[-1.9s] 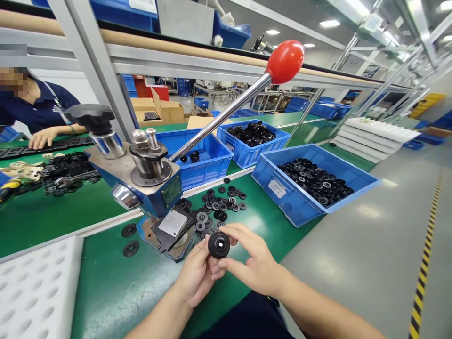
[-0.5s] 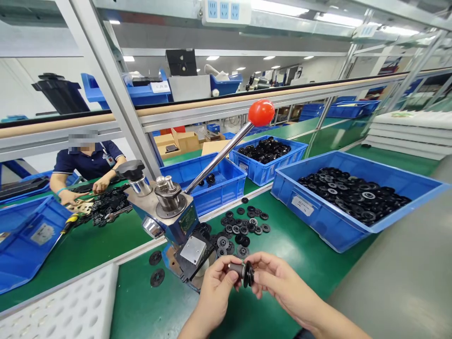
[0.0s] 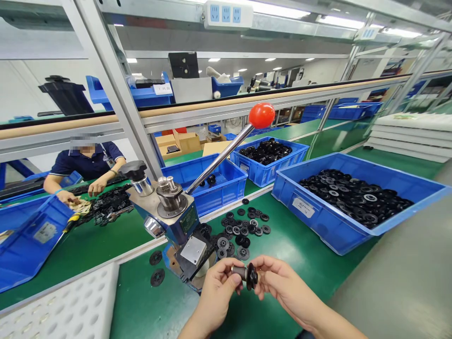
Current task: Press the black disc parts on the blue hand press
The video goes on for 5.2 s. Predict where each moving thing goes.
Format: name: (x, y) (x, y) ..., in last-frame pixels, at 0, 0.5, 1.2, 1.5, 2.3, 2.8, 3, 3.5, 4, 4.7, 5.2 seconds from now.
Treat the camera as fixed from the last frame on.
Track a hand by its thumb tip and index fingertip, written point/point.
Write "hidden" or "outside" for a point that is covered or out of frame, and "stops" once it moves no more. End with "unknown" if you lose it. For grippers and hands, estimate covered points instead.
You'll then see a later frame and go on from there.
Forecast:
black disc and cylinder assembly: (247, 275) (238, 271) (247, 275) (248, 271) hidden hidden hidden hidden hidden hidden hidden
left hand: (243, 271)/(243, 265) (237, 266)/(243, 266) (240, 265)/(244, 267) (243, 267)/(245, 267) (255, 297)/(251, 276) (315, 260)/(304, 254) (334, 276)/(312, 259) unknown
right hand: (256, 274)/(249, 268) (248, 274)/(244, 263) (255, 275)/(247, 265) (252, 275)/(245, 266) (223, 191)/(224, 186) (235, 220)/(237, 213) (234, 221)/(236, 214) (234, 223)/(236, 216) (234, 231)/(237, 221) unknown

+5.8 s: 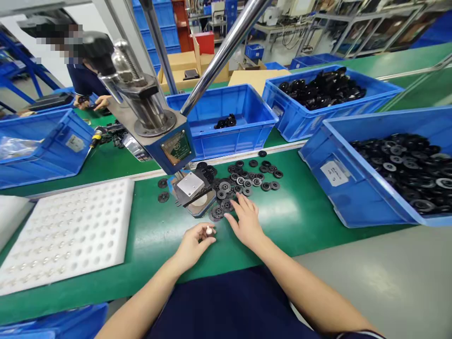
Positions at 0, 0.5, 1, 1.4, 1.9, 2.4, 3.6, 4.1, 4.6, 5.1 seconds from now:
large flat black disc: (232, 200) (221, 218) (217, 227) (211, 225) (209, 225) (208, 227) (203, 225) (209, 230) (208, 232) (206, 235)
small black ring disc: hidden hidden hidden hidden hidden (257, 198) (253, 220) (231, 225) (211, 233) (210, 237)
left hand: (217, 239)/(213, 228) (214, 233)/(212, 227) (214, 233)/(215, 227) (210, 232)/(213, 229) (211, 231)/(211, 231) (210, 229)/(210, 227) (205, 228)/(206, 227) (208, 232)/(211, 231) stops
right hand: (227, 214)/(229, 201) (219, 218)/(218, 218) (219, 226)/(210, 218) (216, 231)/(206, 219) (221, 240)/(210, 220) (254, 203)/(251, 197) (245, 222)/(248, 211) (226, 230)/(228, 216) (205, 241)/(206, 226) (203, 242)/(203, 230)

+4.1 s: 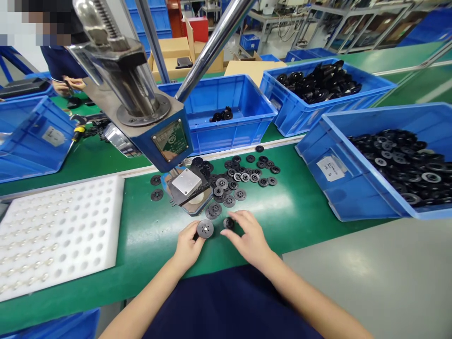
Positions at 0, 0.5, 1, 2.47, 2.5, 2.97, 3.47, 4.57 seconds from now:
steel press lever with red knob: (212, 49) (212, 49) (212, 49) (212, 49) (212, 49) (212, 49) (324, 60) (272, 141)
small metal cylinder: (205, 230) hidden hidden (161, 179) (163, 177) (178, 172) (181, 174) (179, 176)
large flat black disc: (206, 229) (205, 231) (203, 234) (179, 181) (180, 181) (186, 180) stops
small black ring disc: (229, 223) (208, 232) (207, 236) (181, 184) (182, 184) (187, 182) stops
left hand: (204, 231)/(208, 230) (204, 234)/(210, 227) (205, 233)/(211, 231) (175, 180)/(167, 176) (176, 178)/(168, 175) (185, 177)/(185, 177) (184, 179)/(188, 181) (185, 177)/(186, 175)
right hand: (223, 229)/(226, 214) (202, 240)/(203, 225) (200, 241)/(199, 229) (231, 219)/(227, 216) (231, 218)/(227, 215) unknown

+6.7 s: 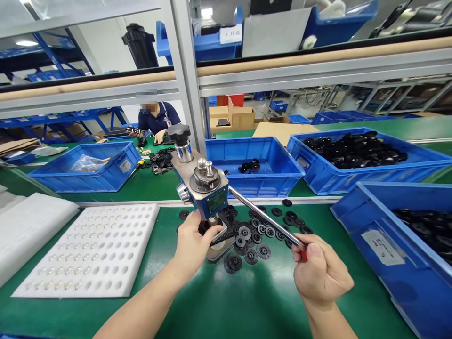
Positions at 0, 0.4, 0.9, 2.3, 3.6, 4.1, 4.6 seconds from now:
steel press lever with red knob: (270, 218) (268, 217) (264, 138) stops
small metal cylinder: hidden hidden (209, 280) (260, 180) hidden hidden (156, 239)
large flat black disc: (206, 227) (206, 224) (210, 281) (268, 181) (303, 242) stops
small black ring disc: hidden hidden (213, 279) (269, 182) hidden hidden hidden
left hand: (216, 223)/(214, 218) (219, 221)/(215, 216) (204, 275)/(209, 277) (234, 295)/(230, 294) unknown

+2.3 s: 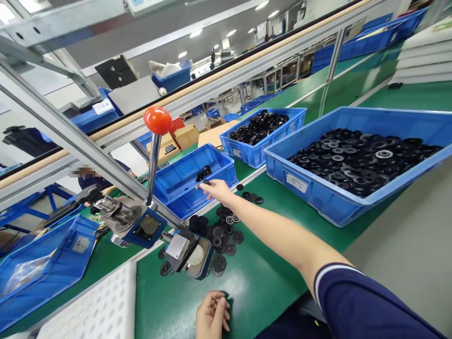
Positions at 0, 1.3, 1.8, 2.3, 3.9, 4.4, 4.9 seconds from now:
small metal cylinder: (201, 186) hidden hidden (131, 299) hidden (225, 295) (219, 301)
large flat black disc: (206, 184) (257, 212) (260, 210) (259, 210) (230, 268) (226, 284) (219, 297)
right hand: (200, 188)/(202, 190) (253, 212)/(255, 213) (257, 212)/(255, 205) (257, 212)/(254, 205) (229, 272)/(226, 268) unknown

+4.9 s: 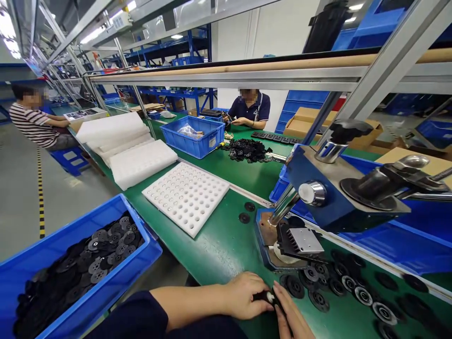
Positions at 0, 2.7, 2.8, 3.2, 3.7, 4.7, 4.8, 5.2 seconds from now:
small metal cylinder: (267, 297) hidden hidden (279, 290) (282, 294) (273, 290) (274, 287) (272, 285)
large flat black disc: (275, 300) (275, 297) (282, 300) (281, 290) (284, 294) (275, 290) (276, 287) (274, 286)
small black ring disc: hidden hidden hidden outside (300, 318) (301, 308) (315, 311) (309, 315)
left hand: (273, 314)/(268, 300) (286, 320)/(276, 310) (286, 314)/(280, 309) (282, 298)/(277, 302) (285, 302)/(279, 301) (280, 296)/(275, 298) (280, 296)/(275, 298) (278, 294)/(280, 289)

